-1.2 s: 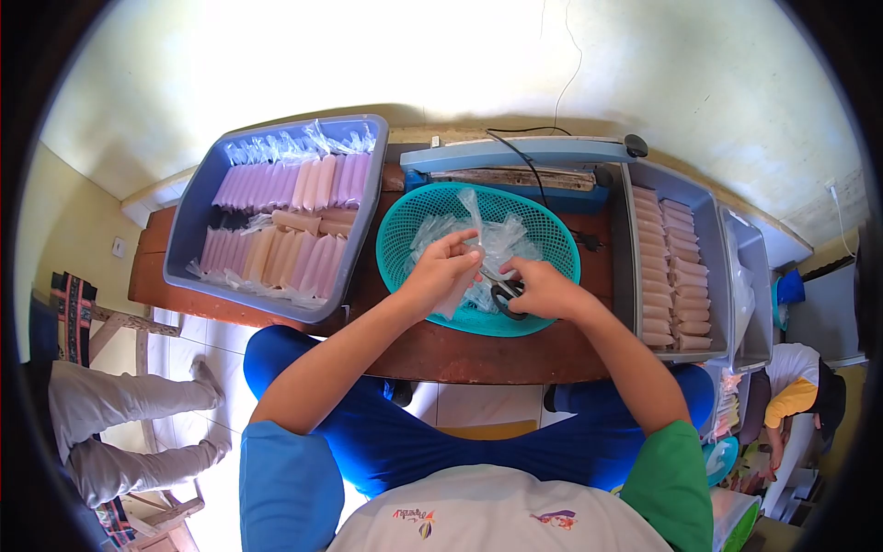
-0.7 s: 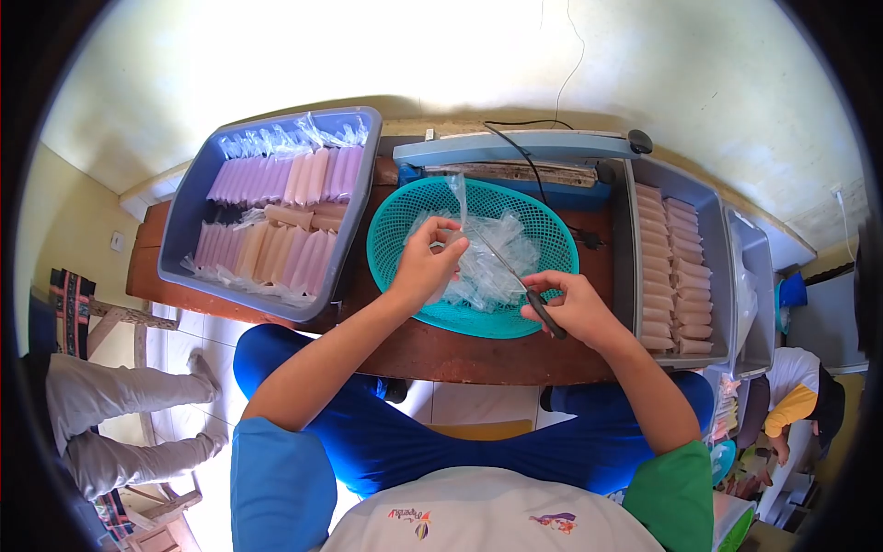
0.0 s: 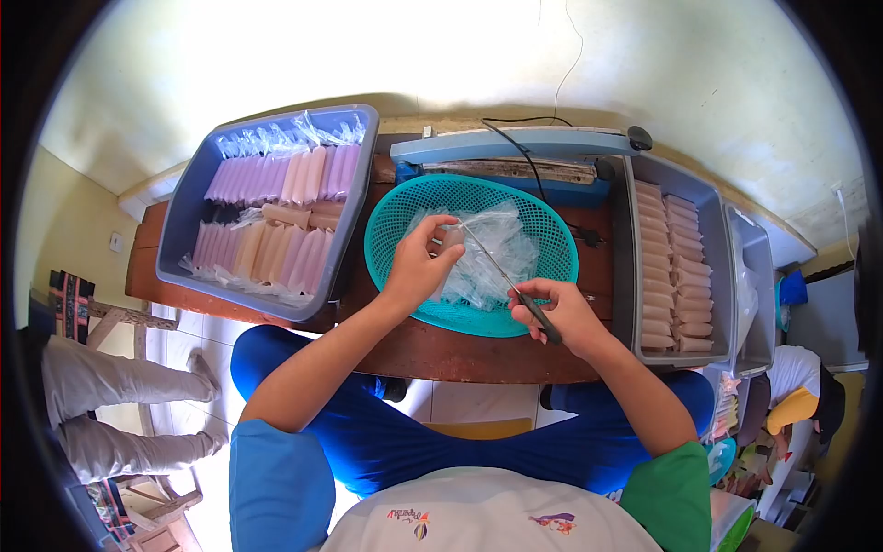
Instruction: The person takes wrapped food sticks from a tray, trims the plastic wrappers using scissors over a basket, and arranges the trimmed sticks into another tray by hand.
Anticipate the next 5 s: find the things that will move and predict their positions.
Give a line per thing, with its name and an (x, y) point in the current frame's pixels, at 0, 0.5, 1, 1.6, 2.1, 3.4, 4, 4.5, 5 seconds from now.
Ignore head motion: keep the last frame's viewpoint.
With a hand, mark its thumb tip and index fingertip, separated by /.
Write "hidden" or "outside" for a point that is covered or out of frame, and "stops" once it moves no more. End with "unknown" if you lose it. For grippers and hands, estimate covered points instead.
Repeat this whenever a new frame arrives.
black-handled scissors: (517, 291) (520, 288) (519, 288) (520, 290) (520, 290) (486, 273) stops
wrapped light brown food stick: (448, 244) (455, 252) (456, 254) (457, 256) (458, 258) (447, 237) (490, 249) (608, 288) (695, 254)
left hand: (461, 250)/(456, 224) (469, 260)/(469, 235) (469, 265)/(472, 240) (470, 266)/(475, 243) (471, 266)/(477, 243) (458, 247)/(453, 220) (470, 239)/(463, 219) (616, 270)/(608, 248) (700, 254)/(696, 254)
right hand: (510, 311)/(509, 297) (512, 304)/(510, 298) (511, 302)/(509, 295) (511, 300)/(509, 297) (511, 299)/(509, 296) (499, 290)/(495, 273) (509, 284)/(510, 256) (616, 285)/(612, 275) (718, 234)/(709, 235)

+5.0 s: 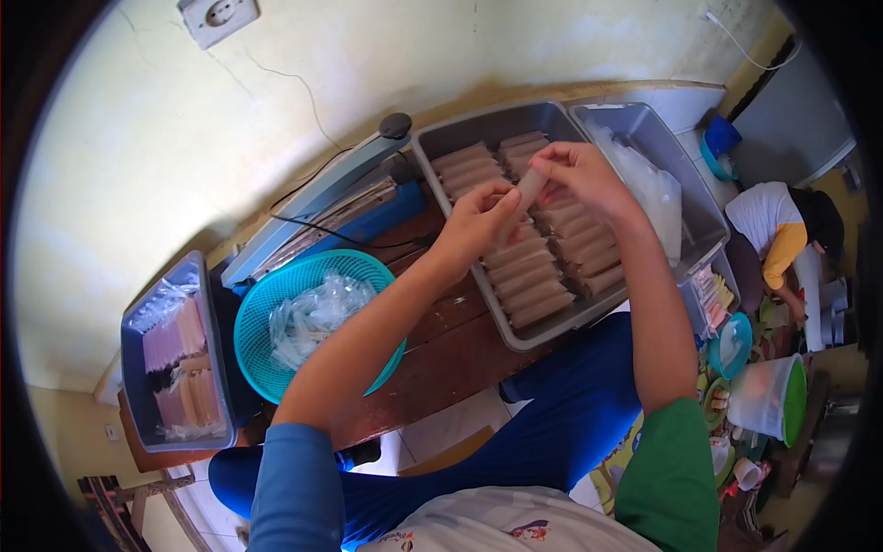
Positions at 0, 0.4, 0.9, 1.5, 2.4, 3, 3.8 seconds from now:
wrapped light brown food stick: (520, 201) (562, 172) (556, 175) (556, 179) (555, 183) hidden hidden
left hand: (520, 200)/(523, 200) (538, 176)/(535, 171) (537, 179)/(533, 171) (540, 186)/(544, 176) (533, 184)/(533, 180) (539, 193)/(540, 189) (352, 322)/(349, 315)
right hand: (535, 160)/(531, 166) (582, 145)/(580, 151) (572, 155)/(568, 158) (567, 169)/(574, 163) (577, 177)/(572, 178) (567, 176)/(566, 172) (435, 287)/(441, 277)

